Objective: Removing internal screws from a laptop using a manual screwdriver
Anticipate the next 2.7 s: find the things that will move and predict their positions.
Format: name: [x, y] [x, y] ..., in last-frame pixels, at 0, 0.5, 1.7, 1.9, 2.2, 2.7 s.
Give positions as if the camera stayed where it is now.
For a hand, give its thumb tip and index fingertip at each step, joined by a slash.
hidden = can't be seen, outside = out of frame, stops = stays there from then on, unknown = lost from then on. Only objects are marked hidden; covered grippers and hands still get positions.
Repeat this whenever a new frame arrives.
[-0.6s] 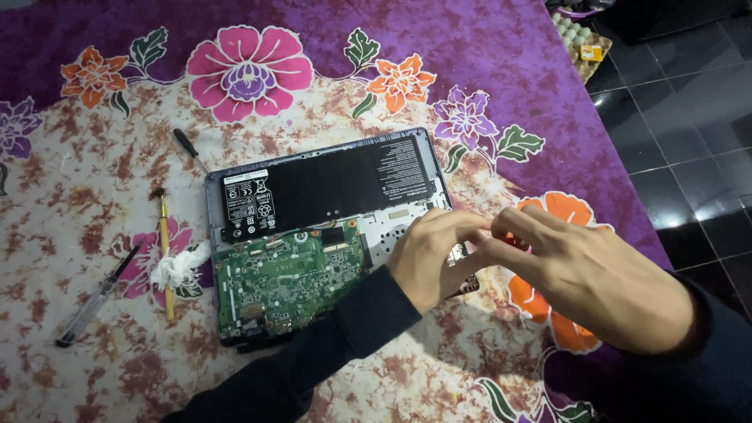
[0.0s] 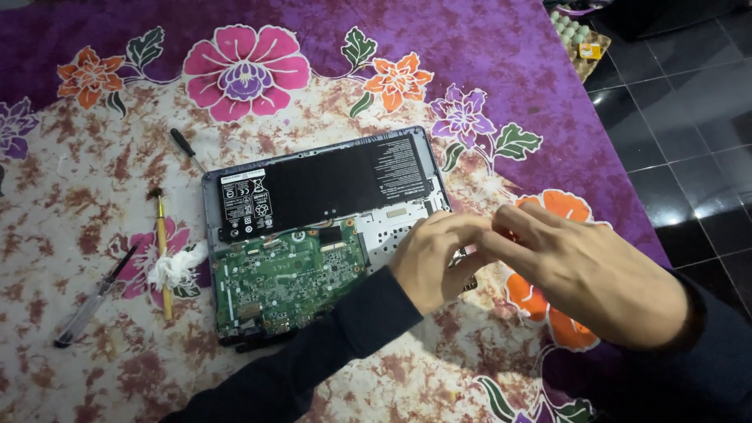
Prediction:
red-handled screwdriver: [503, 240] [489, 253] [494, 249] [493, 250] stops
right hand: [515, 262]/[488, 246] [510, 264]/[491, 245] [504, 262]/[496, 245] [516, 262]/[489, 241] [519, 264]/[487, 238] [505, 265]/[500, 257]

